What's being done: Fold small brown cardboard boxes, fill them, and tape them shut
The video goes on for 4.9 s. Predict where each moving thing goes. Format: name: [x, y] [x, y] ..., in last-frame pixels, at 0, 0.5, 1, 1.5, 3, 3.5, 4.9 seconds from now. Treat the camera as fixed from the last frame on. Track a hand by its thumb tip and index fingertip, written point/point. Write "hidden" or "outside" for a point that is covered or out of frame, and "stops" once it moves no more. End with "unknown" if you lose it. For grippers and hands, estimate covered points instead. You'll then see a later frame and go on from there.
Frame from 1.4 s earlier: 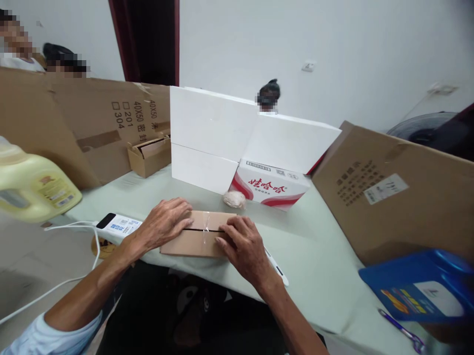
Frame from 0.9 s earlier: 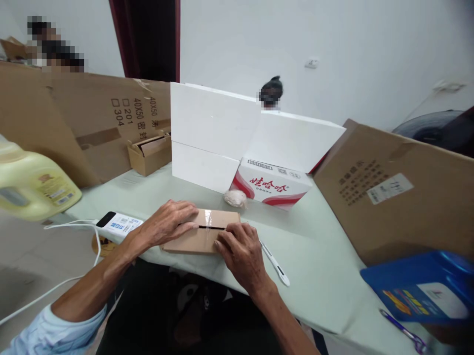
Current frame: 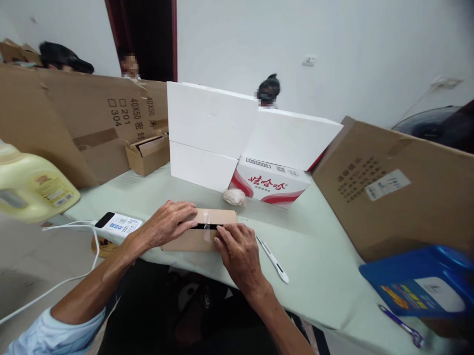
left hand: [194, 221]/[198, 216] [199, 220]/[205, 220] [202, 218]/[201, 225] [195, 254]/[198, 225] [180, 233]/[194, 208] [181, 233]/[195, 208] [184, 237]/[196, 207]
right hand: [217, 235]/[214, 229] [213, 232]/[213, 228] [208, 223]/[205, 221] [216, 210]/[214, 217] [263, 197]/[260, 201] [245, 186]/[243, 188] [233, 195]/[237, 191]

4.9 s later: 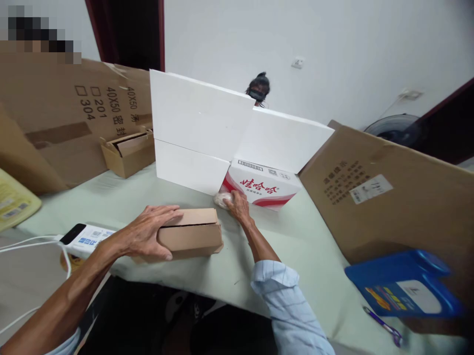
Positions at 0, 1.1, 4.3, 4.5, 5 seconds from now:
small brown cardboard box: [187, 234] [185, 259] [302, 191] [303, 194] [304, 202]
left hand: [169, 252]/[183, 216] [158, 220]/[164, 227] [187, 251]/[188, 251] stops
right hand: [224, 198]/[228, 194] [201, 267]/[204, 249] [295, 201]/[290, 208] [293, 209]/[293, 209] [287, 217]/[287, 218]

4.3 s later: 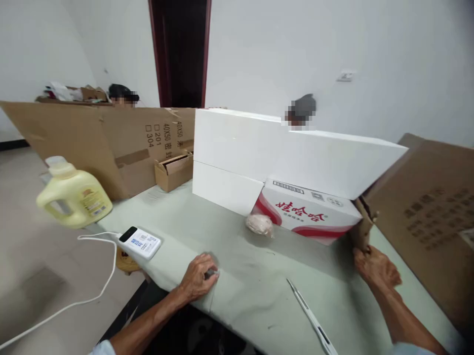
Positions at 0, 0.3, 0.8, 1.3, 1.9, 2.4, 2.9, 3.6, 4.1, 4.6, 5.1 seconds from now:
small brown cardboard box: [362, 226] [366, 230] [363, 237] stops
small brown cardboard box: hidden hidden [139, 190] [139, 190] [159, 203] [231, 268] [229, 287] [241, 284] [240, 292] [236, 290] [225, 277]
white utility knife: [315, 321] [315, 321] [315, 321] [315, 321] [315, 321] [315, 321] [315, 321] [315, 321] [315, 321] [315, 321] [306, 314]
left hand: [215, 273]/[216, 273] [215, 275]/[217, 274] [216, 273]/[217, 273] [173, 191]/[169, 182] [157, 203]/[160, 204] [215, 277]/[225, 284] unknown
right hand: [355, 239]/[347, 247] [353, 249]/[353, 250] [343, 259]/[345, 260] [298, 275]/[299, 270] [287, 272]/[285, 266] [281, 267]/[276, 259] [273, 315]/[272, 286] [266, 320]/[280, 293] [270, 333]/[290, 304] [289, 324]/[286, 299] [311, 318]/[311, 318]

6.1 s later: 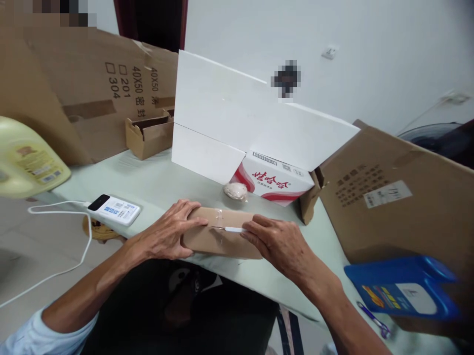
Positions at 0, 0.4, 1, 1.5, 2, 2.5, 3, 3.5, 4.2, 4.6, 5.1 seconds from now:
small brown cardboard box: [221, 233] [222, 234] [219, 233] [220, 233] [218, 228] [218, 226] [213, 226] [217, 227] [220, 227] [215, 231] [225, 232]
white utility knife: [233, 230] [242, 231] [232, 229] [276, 235] [274, 236] [274, 247] [273, 256] stops
left hand: [187, 245]/[207, 223] [187, 246]/[207, 223] [187, 247]/[206, 223] [185, 246]/[206, 223] [195, 240]/[203, 216] [201, 213]/[206, 211] [203, 215]/[209, 213] [210, 229]/[214, 221] [214, 227]/[214, 237] [214, 222]/[212, 228] [220, 223]/[220, 228]
right hand: [243, 227]/[251, 237] [250, 226]/[261, 237] [246, 225]/[246, 233] [279, 234]/[277, 236] [288, 227]/[284, 234] [263, 230]/[257, 228] [216, 227]/[217, 227] [219, 227]/[217, 228] [225, 232]/[227, 216] [232, 235]/[229, 219] [237, 230]/[235, 236]

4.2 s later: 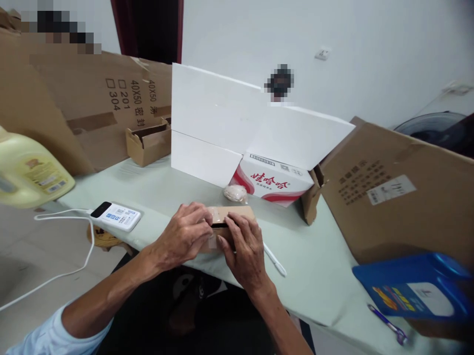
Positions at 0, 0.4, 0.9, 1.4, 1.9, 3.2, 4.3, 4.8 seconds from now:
small brown cardboard box: [216, 229] [210, 232] [219, 232] [217, 232] [216, 233] [215, 232] [213, 238] [212, 240]
left hand: [210, 228]/[210, 238] [207, 223]/[206, 228] [214, 224]/[214, 229] [216, 231]/[223, 216] [216, 245]/[221, 236] [192, 245]/[197, 221] [186, 243]/[200, 227] [186, 246]/[204, 233]
right hand: [222, 233]/[222, 218] [228, 236]/[224, 220] [232, 230]/[230, 237] [246, 216]/[247, 228] [246, 185]/[249, 194] [243, 186]/[248, 190] [221, 232]/[218, 219] [217, 226]/[215, 218]

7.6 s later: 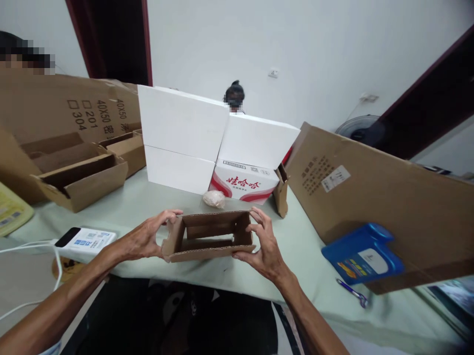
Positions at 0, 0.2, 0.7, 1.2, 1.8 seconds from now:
small brown cardboard box: [210, 237] [214, 234] [212, 235] [310, 191] [347, 170]
left hand: [172, 251]/[175, 226] [178, 240]/[172, 223] [182, 214]/[169, 200] [183, 214]/[175, 207] [174, 254]/[174, 251]
right hand: [231, 252]/[245, 233] [238, 245]/[256, 231] [240, 255]/[247, 236] [314, 233]/[311, 246] [342, 206]/[333, 209]

